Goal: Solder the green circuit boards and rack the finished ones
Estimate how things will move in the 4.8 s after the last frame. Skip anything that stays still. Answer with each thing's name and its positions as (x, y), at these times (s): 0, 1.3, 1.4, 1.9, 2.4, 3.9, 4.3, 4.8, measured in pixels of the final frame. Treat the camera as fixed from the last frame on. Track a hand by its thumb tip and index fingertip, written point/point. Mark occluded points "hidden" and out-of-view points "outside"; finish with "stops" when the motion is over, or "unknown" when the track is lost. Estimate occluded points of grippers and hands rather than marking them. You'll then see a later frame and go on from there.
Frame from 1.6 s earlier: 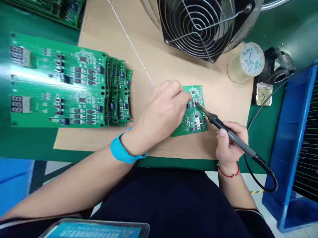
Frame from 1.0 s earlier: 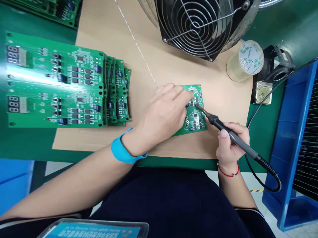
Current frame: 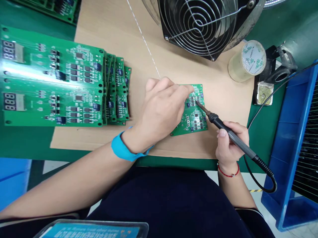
soldering iron: (231, 134) (219, 132) (219, 132) (241, 132) (233, 160) (233, 162) stops
solder wire: (144, 40) (139, 28) (139, 28) (51, 6) (87, 33) (121, 56) (127, 59) (138, 41)
left hand: (182, 95)/(191, 93) (202, 130)/(210, 130) (203, 132)/(208, 131) (172, 123)/(173, 127) (163, 113)/(170, 114) (182, 122)/(182, 124) (185, 126)/(186, 128) (182, 107)/(177, 109)
right hand: (216, 131)/(223, 124) (208, 129)/(212, 119) (207, 131)/(211, 121) (227, 130)/(235, 117) (222, 156)/(225, 149) (223, 158)/(225, 152) (225, 162)/(226, 156) (226, 163)/(228, 155)

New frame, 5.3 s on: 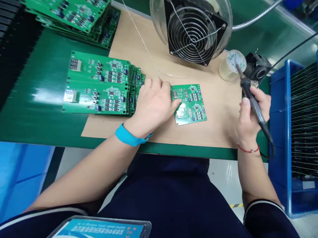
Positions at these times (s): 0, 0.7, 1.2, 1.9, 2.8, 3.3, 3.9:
soldering iron: (234, 124) (239, 104) (255, 92) (249, 95) (250, 100) (278, 92) (261, 68)
green circuit board: (189, 104) (156, 98) (102, 86) (102, 86) hidden hidden (101, 95)
stack of green circuit boards: (101, 85) (101, 85) (101, 85) (101, 85) hidden hidden (98, 97)
left hand: (177, 103)/(165, 88) (138, 71)/(134, 51) (74, 63)/(59, 47) unknown

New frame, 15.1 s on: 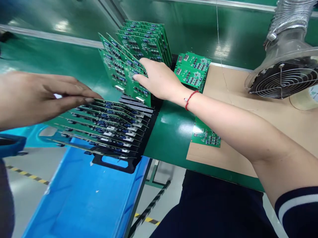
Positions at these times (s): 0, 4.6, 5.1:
stack of green circuit boards: (127, 71) hidden (107, 86)

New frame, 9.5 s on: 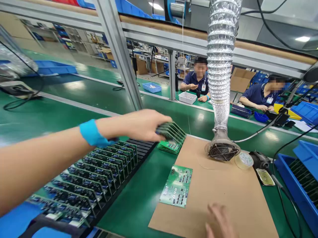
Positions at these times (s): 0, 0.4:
bunch of green circuit boards: (172, 132) (211, 195)
left hand: (168, 149)/(167, 143) (204, 195)/(211, 181)
right hand: (208, 214)/(214, 193) (208, 200)/(214, 184)

